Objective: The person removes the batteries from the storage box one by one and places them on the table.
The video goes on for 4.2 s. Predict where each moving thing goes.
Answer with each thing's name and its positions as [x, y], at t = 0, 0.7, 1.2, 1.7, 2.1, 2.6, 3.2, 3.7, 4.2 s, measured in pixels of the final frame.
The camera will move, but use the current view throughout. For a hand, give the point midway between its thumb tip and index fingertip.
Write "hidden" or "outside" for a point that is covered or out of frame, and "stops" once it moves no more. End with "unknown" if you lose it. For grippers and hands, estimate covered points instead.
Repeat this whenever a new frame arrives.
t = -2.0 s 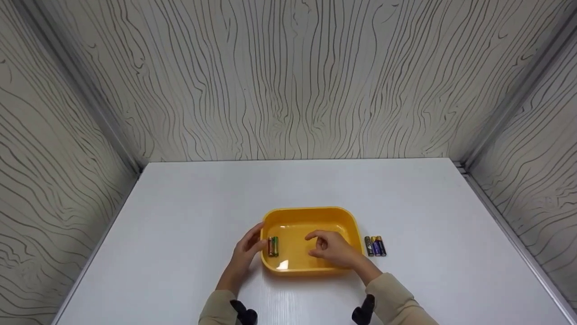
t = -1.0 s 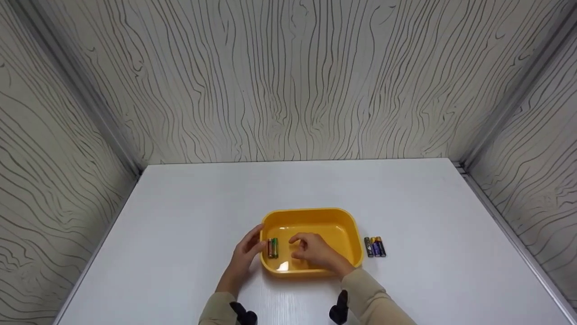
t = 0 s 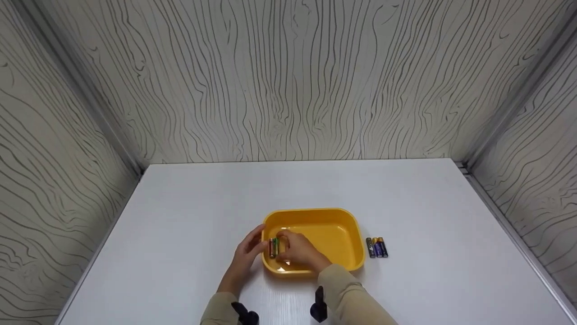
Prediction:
green battery: [277, 247] [277, 248] [277, 247] [279, 244] [282, 242] [287, 242] [295, 243] [312, 241] [333, 242]
right hand: [283, 255] [283, 258] [282, 258] [284, 255] [287, 252] [292, 251] [299, 253] [316, 252] [336, 252]

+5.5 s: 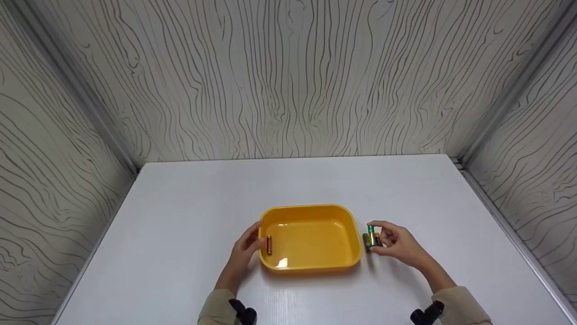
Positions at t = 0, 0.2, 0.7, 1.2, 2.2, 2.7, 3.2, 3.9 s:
green battery: [371, 236] [376, 236] [386, 239] stops
right hand: [375, 245] [380, 246] [391, 248] [391, 249] [389, 251] [390, 247] [382, 238] [356, 238]

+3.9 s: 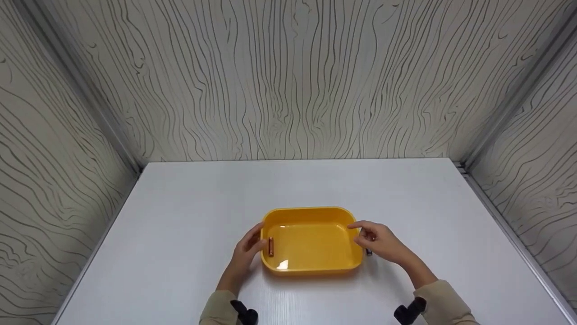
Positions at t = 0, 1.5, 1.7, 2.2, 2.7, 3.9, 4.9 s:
red battery: [271, 246] [271, 246] [271, 246] [271, 246] [271, 247] [273, 242] [289, 246]
right hand: [357, 241] [296, 256] [293, 257] [281, 255] [279, 252] [278, 253] [294, 257]

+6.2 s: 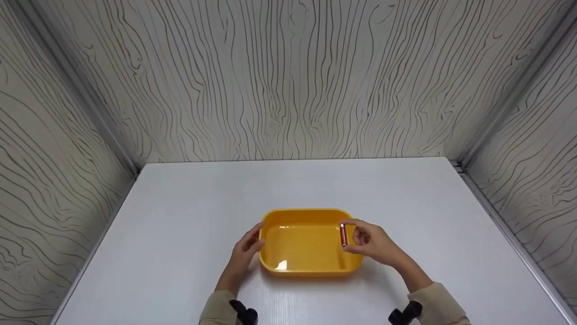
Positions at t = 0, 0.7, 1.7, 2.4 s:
red battery: [343, 235] [371, 234] [393, 241] [394, 244]
right hand: [348, 244] [376, 243] [398, 249] [400, 253]

